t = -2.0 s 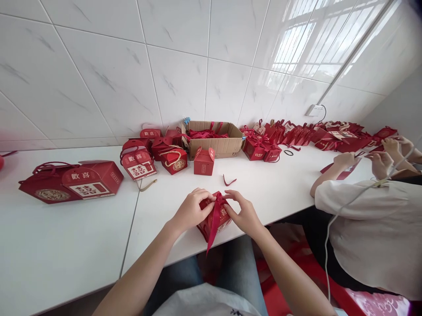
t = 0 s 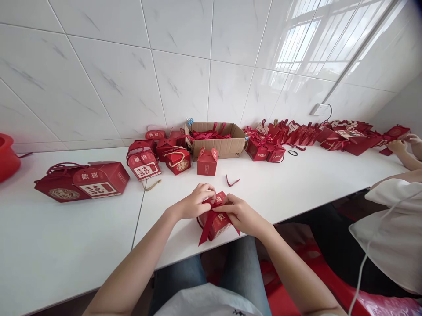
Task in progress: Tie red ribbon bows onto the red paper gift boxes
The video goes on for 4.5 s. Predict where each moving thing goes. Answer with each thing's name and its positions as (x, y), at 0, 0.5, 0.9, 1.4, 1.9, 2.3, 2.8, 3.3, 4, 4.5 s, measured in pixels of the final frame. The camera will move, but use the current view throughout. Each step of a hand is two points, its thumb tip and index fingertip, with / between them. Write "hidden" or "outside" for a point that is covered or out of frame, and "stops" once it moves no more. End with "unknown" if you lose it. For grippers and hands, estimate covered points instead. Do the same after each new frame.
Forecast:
red satin ribbon: (212, 207) (212, 207) (215, 206) (217, 204) (220, 203) (223, 205) (217, 207) (220, 207) stops
left hand: (208, 206)/(213, 207) (218, 198)/(210, 199) (222, 201)/(209, 202) (224, 206)/(220, 206) (225, 203)/(224, 204) (222, 206)/(221, 207) (213, 199)/(211, 199) (216, 206)/(209, 203) (221, 202)/(211, 204) (222, 202)/(209, 204)
right hand: (228, 211)/(211, 211) (227, 210)/(211, 209) (227, 202)/(221, 202) (229, 201)/(226, 203) (231, 200)/(226, 201) (232, 200)/(230, 201) (231, 199)/(229, 197) (229, 209)/(232, 207) (227, 206)/(229, 207) (226, 202)/(225, 206)

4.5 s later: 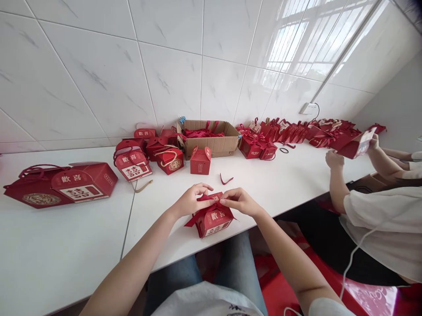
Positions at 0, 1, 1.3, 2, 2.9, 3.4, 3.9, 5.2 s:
left hand: (216, 201)/(203, 204) (213, 196)/(203, 205) (213, 196)/(201, 204) (209, 195)/(202, 204) (219, 203)/(217, 205) (218, 208)/(217, 210) stops
right hand: (220, 201)/(219, 205) (215, 201)/(225, 207) (216, 200)/(230, 206) (215, 204)/(229, 212) (224, 190)/(228, 201) (216, 189)/(232, 196) (232, 213)/(238, 220) (232, 227)/(242, 233)

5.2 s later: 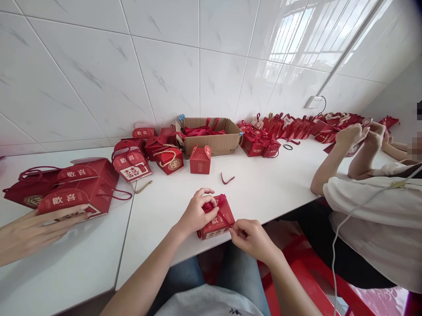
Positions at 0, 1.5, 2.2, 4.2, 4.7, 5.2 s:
red gift box with cord handles: (216, 219) (217, 217) (215, 211) (260, 150) (302, 152) (302, 152)
red satin ribbon: (218, 205) (216, 208) (214, 202) (265, 145) (315, 149) (315, 149)
gold paper strip: (143, 187) (143, 187) (143, 187) (143, 187) (156, 184) (170, 182)
left hand: (216, 208)/(214, 211) (212, 231)/(210, 248) (200, 244)/(194, 253) (202, 245)/(206, 225) (158, 187)/(152, 178) (166, 182)/(171, 182)
right hand: (232, 230)/(243, 237) (209, 240)/(241, 208) (220, 229)/(229, 214) (274, 155)/(273, 152) (249, 178)/(261, 171) (249, 180)/(258, 173)

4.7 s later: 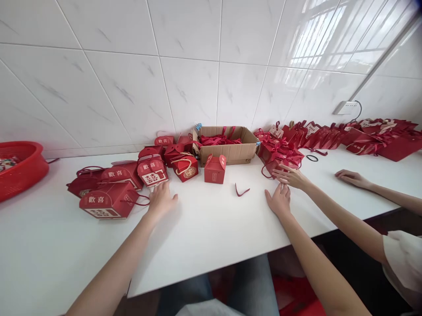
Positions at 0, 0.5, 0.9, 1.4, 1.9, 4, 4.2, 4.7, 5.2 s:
small red gift box: (215, 169) (215, 169) (215, 169) (216, 168) (206, 190) (203, 215) stops
gold paper strip: (173, 192) (185, 191) (246, 175) (240, 178) stops
red satin ribbon: hidden hidden hidden hidden hidden (256, 103) (249, 117) (253, 131) (246, 207)
red satin ribbon: hidden hidden hidden hidden hidden (226, 154) (223, 157) (222, 177) (222, 177)
left hand: (174, 194)/(169, 184) (182, 191)/(186, 191) (240, 184)/(251, 178) (224, 177)/(217, 170) (200, 193)/(195, 188) (203, 221)/(211, 197) (202, 222)/(211, 197) (202, 223)/(213, 197) (208, 220)/(204, 200)
right hand: (267, 190)/(280, 184) (267, 193)/(277, 186) (267, 192)/(277, 186) (266, 191)/(276, 185) (252, 165)/(251, 161) (256, 83)/(266, 85) (252, 101)/(261, 100) (254, 103)/(256, 99) (257, 215)/(259, 214)

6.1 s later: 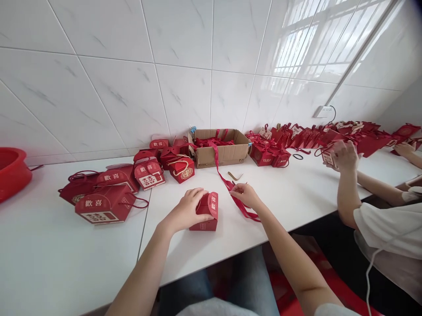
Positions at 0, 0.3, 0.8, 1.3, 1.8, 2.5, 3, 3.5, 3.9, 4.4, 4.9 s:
small red gift box: (205, 213) (209, 216) (210, 218) (210, 219) (209, 221) (209, 221) (208, 221) (207, 221) (207, 220) (208, 219) (209, 222)
red satin ribbon: (247, 211) (240, 223) (238, 225) (239, 225) (236, 223) (229, 220) (231, 226) (231, 225) (231, 224) (230, 223) (202, 197)
left hand: (213, 216)/(209, 194) (214, 213)/(215, 198) (210, 212)/(216, 201) (209, 211)/(216, 204) (211, 206)/(214, 209) (207, 205)/(205, 200) (195, 202)/(189, 197) (195, 202)/(189, 197) (198, 202)/(191, 196) (198, 194)/(196, 203) (186, 171)/(186, 180)
right hand: (230, 192)/(232, 195) (227, 205)/(228, 204) (228, 214)/(227, 213) (230, 216)/(230, 214) (222, 212)/(222, 210) (215, 192)/(216, 197) (203, 201)/(206, 205) (203, 201)/(206, 204) (203, 201)/(205, 204) (212, 195)/(212, 195) (235, 216)/(225, 222)

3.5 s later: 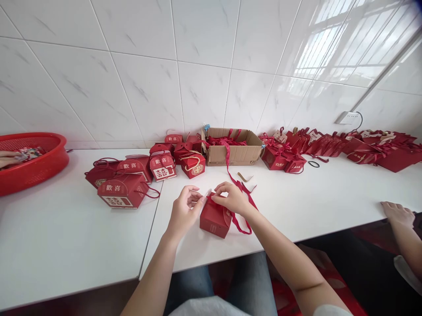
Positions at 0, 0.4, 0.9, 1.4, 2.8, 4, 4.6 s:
red satin ribbon: (239, 225) (239, 224) (239, 223) (214, 192) (228, 200) (223, 204) (225, 203)
left hand: (206, 197)/(200, 192) (208, 198)/(201, 191) (209, 190)/(206, 199) (202, 166)/(200, 174) (211, 147)/(206, 145) (226, 147)/(220, 147) (226, 144)/(219, 143)
right hand: (213, 197)/(215, 201) (213, 197)/(214, 200) (222, 192)/(222, 192) (243, 216)/(232, 221) (256, 160)/(251, 156) (250, 154)/(246, 162) (246, 154)/(244, 164)

